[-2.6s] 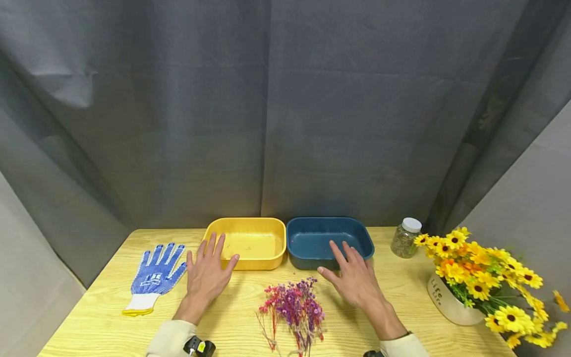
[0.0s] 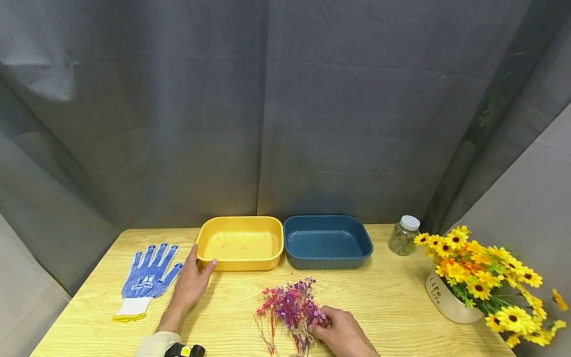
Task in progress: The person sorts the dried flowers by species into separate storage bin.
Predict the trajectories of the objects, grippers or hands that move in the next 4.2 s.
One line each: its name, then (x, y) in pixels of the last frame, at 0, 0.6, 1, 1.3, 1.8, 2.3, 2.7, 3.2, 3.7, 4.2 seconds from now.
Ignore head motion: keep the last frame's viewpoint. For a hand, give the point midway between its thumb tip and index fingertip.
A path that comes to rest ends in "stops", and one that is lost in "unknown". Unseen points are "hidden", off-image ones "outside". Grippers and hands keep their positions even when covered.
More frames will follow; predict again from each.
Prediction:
purple dried flower sprig: (308, 303) (309, 303) (309, 303) (313, 299) (320, 293) (315, 279) (307, 259) (294, 244) (281, 231) (266, 226)
right hand: (319, 323) (321, 315) (323, 318) (322, 315) (325, 309) (321, 293) (317, 276) (302, 257) (290, 245) (277, 234)

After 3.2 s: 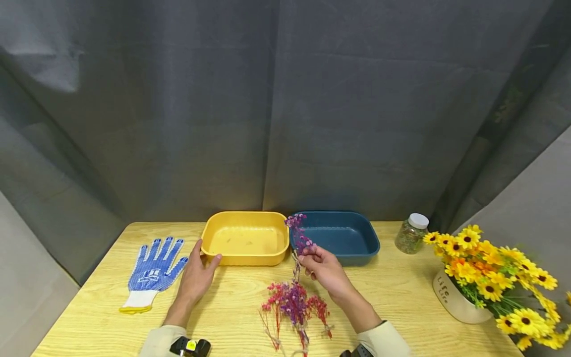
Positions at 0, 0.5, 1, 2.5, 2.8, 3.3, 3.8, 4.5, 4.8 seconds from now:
purple dried flower sprig: (300, 241) (286, 227) (271, 222) (244, 242) stops
right hand: (308, 254) (295, 242) (283, 230) (304, 263) (307, 275) (313, 292) (315, 304) (306, 314) (310, 312)

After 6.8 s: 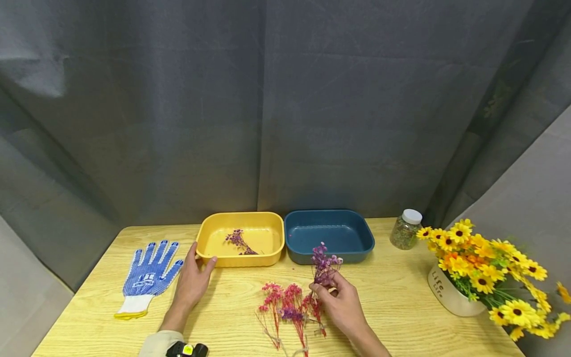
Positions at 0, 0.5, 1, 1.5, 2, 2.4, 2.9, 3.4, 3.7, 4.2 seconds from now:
purple dried flower sprig: (323, 269) (312, 260) (299, 243) (281, 226) (270, 222) (261, 240) stops
right hand: (321, 281) (317, 277) (308, 258) (292, 238) (282, 233) (285, 237) (295, 250) (302, 265) (304, 276) (306, 295)

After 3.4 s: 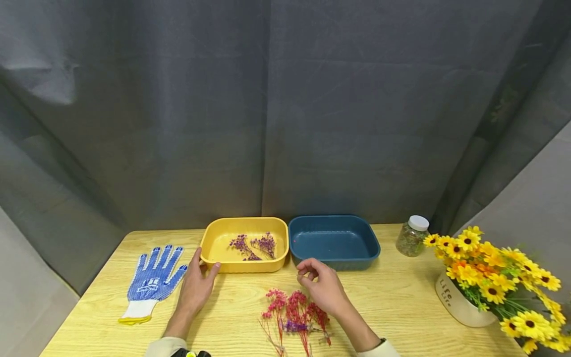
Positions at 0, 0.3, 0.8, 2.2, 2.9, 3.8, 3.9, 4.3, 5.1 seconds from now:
small dark purple dried flower sprig: (296, 328) (296, 328) (296, 328) (299, 320) (300, 302) (288, 269) (288, 266) (283, 251) (275, 232)
right hand: (306, 271) (308, 282) (310, 302) (314, 322) (310, 307) (299, 271) (298, 267) (292, 254) (285, 234)

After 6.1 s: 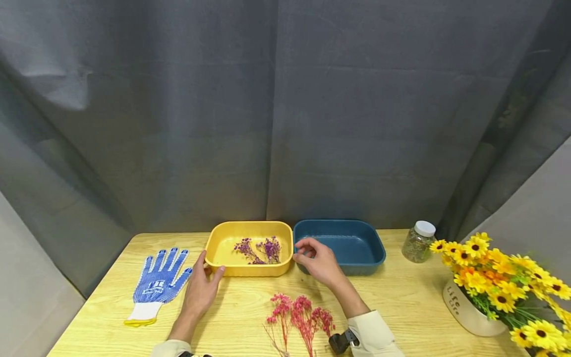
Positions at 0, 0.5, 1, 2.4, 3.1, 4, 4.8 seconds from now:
left hand: (224, 254) (220, 251) (234, 253) (277, 275) (285, 305) (296, 324) (292, 321)
right hand: (303, 250) (319, 258) (335, 259) (383, 255) stops

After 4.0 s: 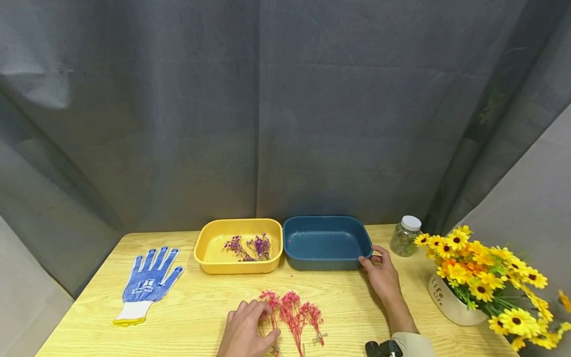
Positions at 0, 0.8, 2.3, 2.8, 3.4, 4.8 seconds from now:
pink-red dried flower sprig: (269, 312) (269, 312) (296, 249) (302, 237) (316, 242) (316, 242)
left hand: (285, 319) (281, 316) (305, 253) (311, 235) (310, 231) (300, 282)

